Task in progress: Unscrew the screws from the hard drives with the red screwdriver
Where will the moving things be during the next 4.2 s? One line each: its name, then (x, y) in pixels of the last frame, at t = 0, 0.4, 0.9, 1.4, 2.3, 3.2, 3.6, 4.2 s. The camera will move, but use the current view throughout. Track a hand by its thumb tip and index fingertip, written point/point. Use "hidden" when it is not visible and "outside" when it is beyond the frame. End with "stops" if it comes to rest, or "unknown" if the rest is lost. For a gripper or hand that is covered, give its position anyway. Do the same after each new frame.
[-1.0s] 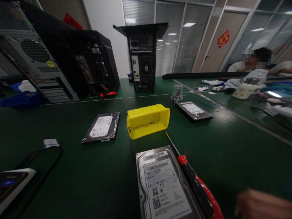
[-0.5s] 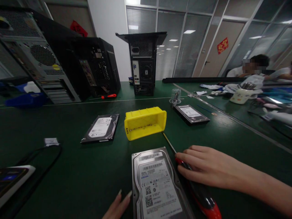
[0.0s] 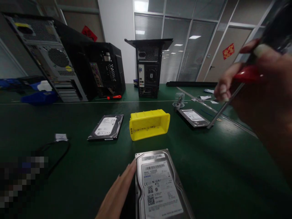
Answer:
large red and black screwdriver: (252, 68) (200, 99) (189, 110) (189, 112) (183, 112) (178, 111) (179, 112) (181, 112)
left hand: outside/(133, 166) outside/(135, 144) (153, 201)/(142, 150) (151, 193)/(144, 150) (149, 185)/(147, 155) stops
right hand: (244, 57)/(244, 54) (208, 81)/(197, 93) (192, 96)/(184, 106) (183, 103)/(177, 110) (174, 110)/(173, 117) (171, 110)/(165, 113) (168, 113)/(169, 115) (170, 111)/(169, 116)

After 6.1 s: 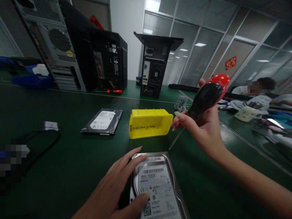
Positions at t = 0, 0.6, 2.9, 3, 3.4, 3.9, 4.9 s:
large red and black screwdriver: (194, 113) hidden (200, 117) (198, 116) (194, 115) (199, 111) (193, 112)

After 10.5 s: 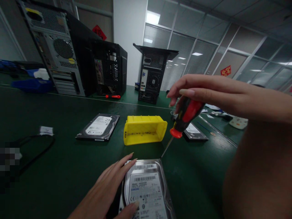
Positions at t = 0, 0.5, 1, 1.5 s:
large red and black screwdriver: (179, 124) (181, 125) (181, 130) (183, 127)

